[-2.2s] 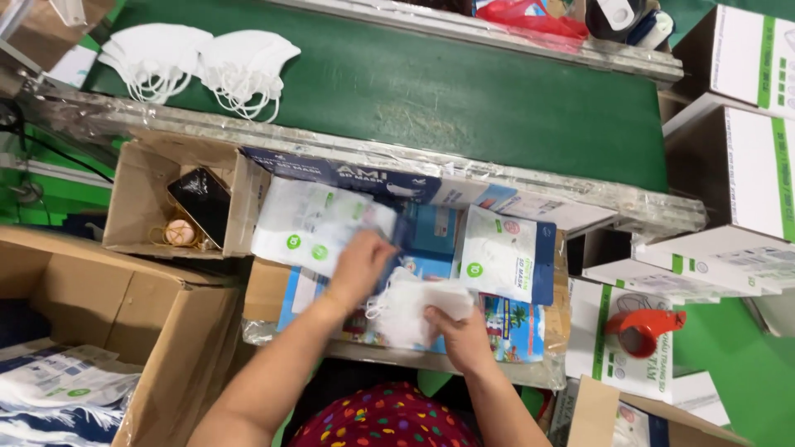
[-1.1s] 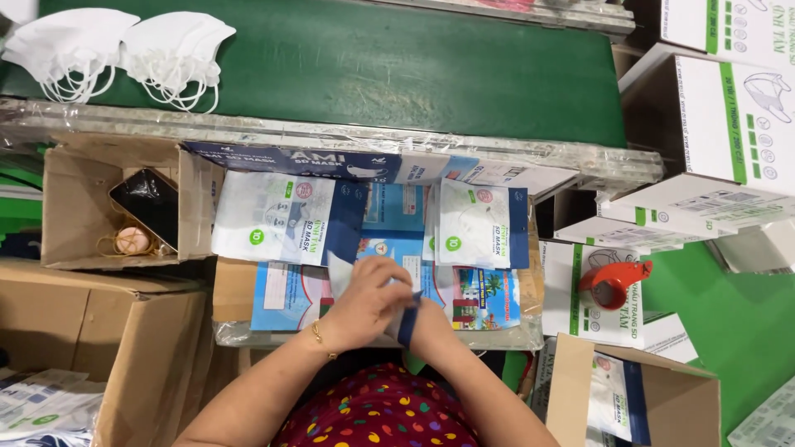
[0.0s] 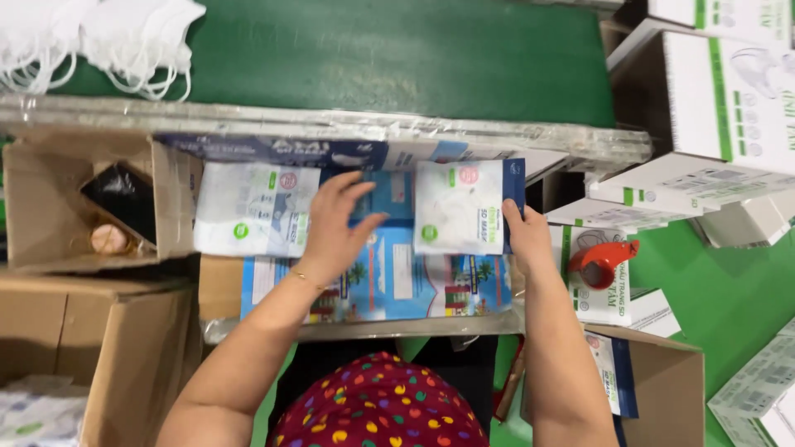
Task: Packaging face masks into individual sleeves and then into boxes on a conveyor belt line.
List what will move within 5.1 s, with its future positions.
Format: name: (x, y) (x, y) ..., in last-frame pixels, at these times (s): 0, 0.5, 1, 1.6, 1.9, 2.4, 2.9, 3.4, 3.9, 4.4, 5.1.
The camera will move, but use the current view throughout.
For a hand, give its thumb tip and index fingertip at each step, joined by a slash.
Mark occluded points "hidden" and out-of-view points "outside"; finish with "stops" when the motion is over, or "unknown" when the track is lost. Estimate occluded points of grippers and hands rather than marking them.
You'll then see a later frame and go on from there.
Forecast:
stack of white face masks: (143, 37) (143, 37) outside (354, 279) (364, 268) (420, 323) (362, 285) (393, 258) (372, 257) hidden hidden
white and navy mask sleeve: (263, 211) (263, 211) (263, 211) (263, 211) (263, 211) (263, 211) (265, 202) (325, 232) (337, 293) (357, 302) (476, 210)
left hand: (381, 222)/(369, 189) (297, 177)/(279, 148) (207, 59)/(207, 34) (351, 306)/(354, 235) (357, 274)/(365, 229) (329, 220)/(328, 195) (326, 205)/(319, 196) (374, 278)/(364, 275) (356, 244)/(357, 240) (386, 276)/(378, 269) (457, 207)/(408, 175)
right hand: (506, 207)/(496, 216) (457, 240)/(464, 211) (442, 246)/(446, 222) (377, 298)/(388, 257) (371, 303)/(379, 267) (411, 299)/(409, 285) (380, 305)/(376, 274) (398, 258)/(404, 248) (387, 289)/(384, 270) (403, 284)/(407, 262) (504, 204)/(504, 200)

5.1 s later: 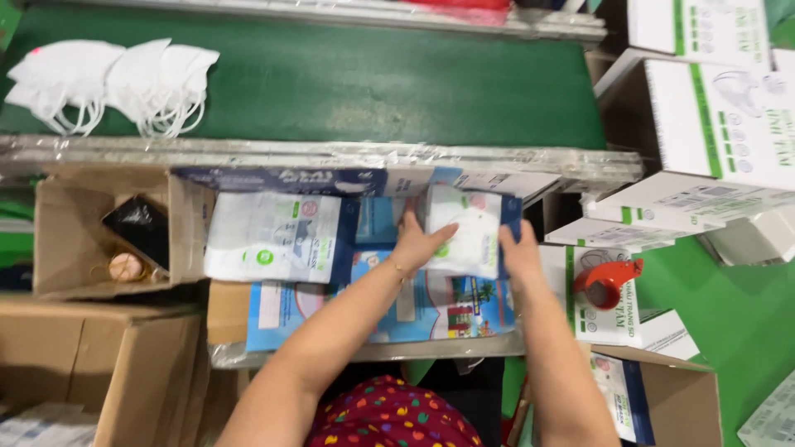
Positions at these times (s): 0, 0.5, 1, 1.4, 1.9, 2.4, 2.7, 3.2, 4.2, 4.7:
stack of white face masks: (161, 81) (161, 81) hidden hidden hidden (202, 89) (281, 97) (377, 294) (406, 291) (396, 300)
bundle of filled mask sleeves: (466, 238) (438, 309) (535, 412) (587, 443) (603, 442) hidden hidden hidden hidden hidden
left hand: (455, 230)/(407, 199) (406, 326)/(403, 248) (455, 434)/(489, 360) (444, 385)/(465, 338) (430, 366)/(443, 331) (250, 123)/(194, 57) (284, 123)/(282, 106) (376, 316)/(370, 247) (337, 266)/(333, 252) (336, 254)/(328, 244)
right hand: (501, 225)/(501, 222) (456, 345)/(508, 285) (606, 404)/(605, 387) (624, 432)/(631, 437) (568, 446)/(612, 436) (535, 330)/(537, 300) (440, 302)/(447, 261) (393, 305)/(412, 267) (426, 289)/(429, 276) (411, 304)/(410, 284)

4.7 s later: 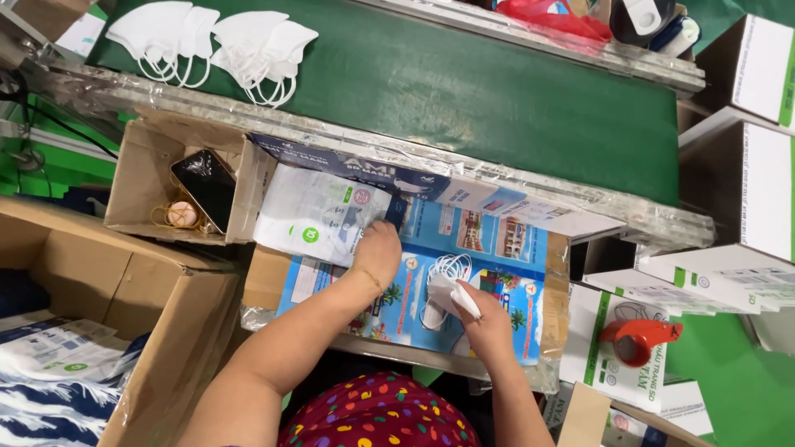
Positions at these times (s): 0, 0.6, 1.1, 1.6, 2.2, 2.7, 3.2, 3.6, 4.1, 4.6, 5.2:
stack of white face masks: (452, 294) (448, 295) (422, 285) (443, 277) hidden hidden hidden hidden hidden hidden hidden
stack of white face masks: (263, 50) (263, 50) (263, 50) (263, 50) (263, 50) (263, 50) (280, 40) (439, 273) (439, 306) (461, 306) (461, 284)
white and navy mask sleeve: (329, 217) (327, 214) (389, 232) (394, 261) (400, 294) (425, 298) (498, 264) stops
white and navy mask sleeve: hidden hidden hidden hidden hidden hidden (357, 233) (357, 233) (357, 233) (361, 232) (413, 249)
left hand: (387, 243)/(382, 232) (388, 224)/(379, 207) (415, 261)/(405, 256) (424, 262)/(419, 249) (412, 239)/(402, 244) (403, 233)/(406, 226) (273, 83)/(264, 63) (408, 285)/(399, 229) (421, 315)/(450, 275) (396, 267)/(394, 257) (424, 301)/(416, 293)
right hand: (456, 304)/(457, 285) (453, 304)/(454, 285) (426, 299)/(439, 265) (432, 297)/(429, 285) (432, 307)/(427, 285) (471, 287)/(468, 290) (518, 295)/(546, 276) (447, 298)/(457, 275) (420, 321)/(427, 300) (452, 319)/(458, 311) (449, 283)/(453, 280)

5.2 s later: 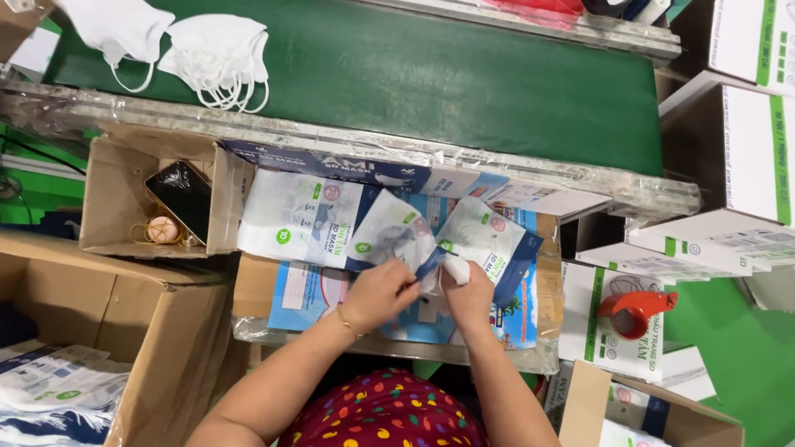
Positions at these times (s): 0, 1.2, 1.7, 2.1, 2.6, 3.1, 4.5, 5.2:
stack of white face masks: (216, 55) (216, 55) (216, 55) (212, 55) (354, 146) (417, 291) (449, 290) (444, 274)
white and navy mask sleeve: (397, 238) (399, 319) (400, 312) (502, 255) (499, 246) (495, 258) stops
white and navy mask sleeve: (308, 220) (308, 220) (308, 220) (308, 220) (308, 220) (308, 220) (315, 222) (383, 261)
left hand: (417, 289)/(408, 282) (422, 292)/(417, 287) (419, 287)/(405, 280) (303, 102)/(259, 36) (333, 186)/(340, 169) (401, 311)/(414, 255) (369, 233)/(368, 215) (410, 292)/(403, 289)
right hand: (441, 269)/(446, 266) (429, 300)/(427, 298) (436, 300)/(434, 296) (519, 283)/(528, 267) (472, 283)/(496, 249) (417, 311)/(444, 267) (456, 298)/(457, 284) (436, 272)/(444, 268)

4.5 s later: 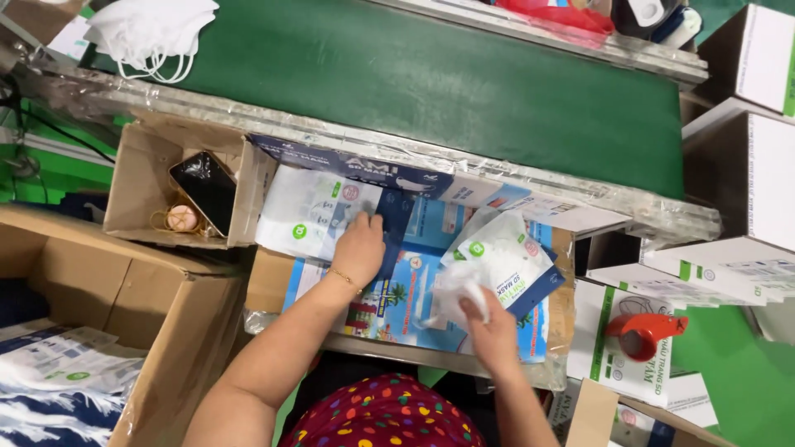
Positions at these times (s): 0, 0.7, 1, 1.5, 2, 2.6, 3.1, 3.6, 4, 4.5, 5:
stack of white face masks: (457, 293) (452, 277) (436, 286) hidden hidden hidden hidden hidden hidden hidden hidden
stack of white face masks: (152, 27) (152, 27) (152, 27) (152, 27) (152, 27) (152, 27) (152, 27) (152, 27) (152, 27) (258, 20) (419, 286)
white and navy mask sleeve: (330, 217) (398, 258) (409, 283) (404, 294) (413, 325) (506, 260) (472, 288) (487, 248) (494, 242) stops
left hand: (378, 234)/(378, 216) (417, 294)/(410, 291) (419, 270)/(415, 249) (419, 275)/(416, 271) (424, 294)/(425, 286) (483, 247)/(465, 226) (435, 305)/(447, 229) (464, 254)/(433, 218) (375, 131)/(362, 77) (275, 75)/(273, 61) (388, 300)/(385, 230)
right hand: (461, 303)/(463, 288) (442, 276)/(451, 272) (426, 311)/(427, 301) (429, 318)/(423, 300) (442, 315)/(443, 309) (516, 280)/(527, 267) (473, 315)/(542, 264) (476, 284)/(502, 253) (462, 294)/(487, 254) (464, 295)/(473, 267) (437, 304)/(439, 284)

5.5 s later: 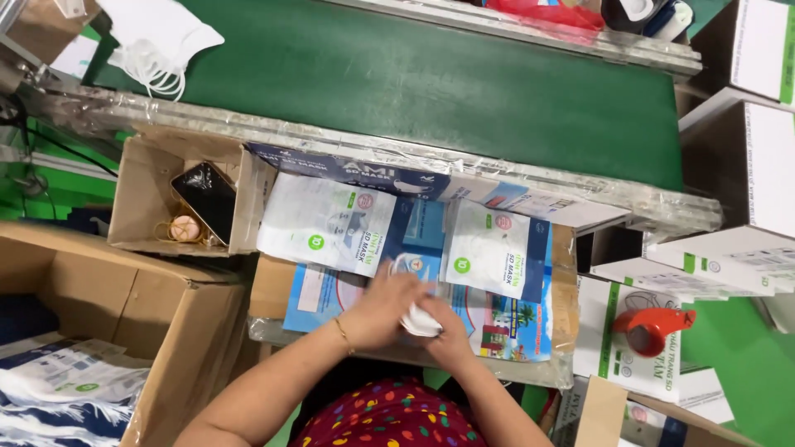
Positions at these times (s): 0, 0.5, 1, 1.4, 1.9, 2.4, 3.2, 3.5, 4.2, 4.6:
stack of white face masks: (420, 317) (448, 330) (426, 329) (427, 330) (425, 334) (428, 284) (412, 314) hidden hidden hidden
stack of white face masks: (159, 37) (159, 37) (159, 37) (159, 37) (159, 37) (159, 37) (159, 37) (159, 37) (159, 37) (264, 40)
white and navy mask sleeve: (334, 225) (334, 225) (334, 225) (334, 225) (336, 219) (396, 244) (388, 321) (387, 326) (481, 240) (481, 229)
left hand: (413, 317)/(430, 275) (395, 247)/(394, 235) (400, 247)/(384, 218) (392, 234)/(381, 207) (388, 226)/(382, 213) (425, 275)/(414, 268) (406, 289)/(403, 292) (408, 278)/(401, 277) (323, 126)/(304, 80) (259, 80)/(258, 66)
right hand: (413, 325)/(418, 291) (459, 325)/(458, 320) (453, 351)/(425, 317) (449, 351)/(424, 318) (439, 353)/(421, 320) (435, 290)/(436, 280) (420, 342)/(411, 330) (422, 331)/(426, 320) (521, 252)/(522, 247) (465, 276)/(487, 241)

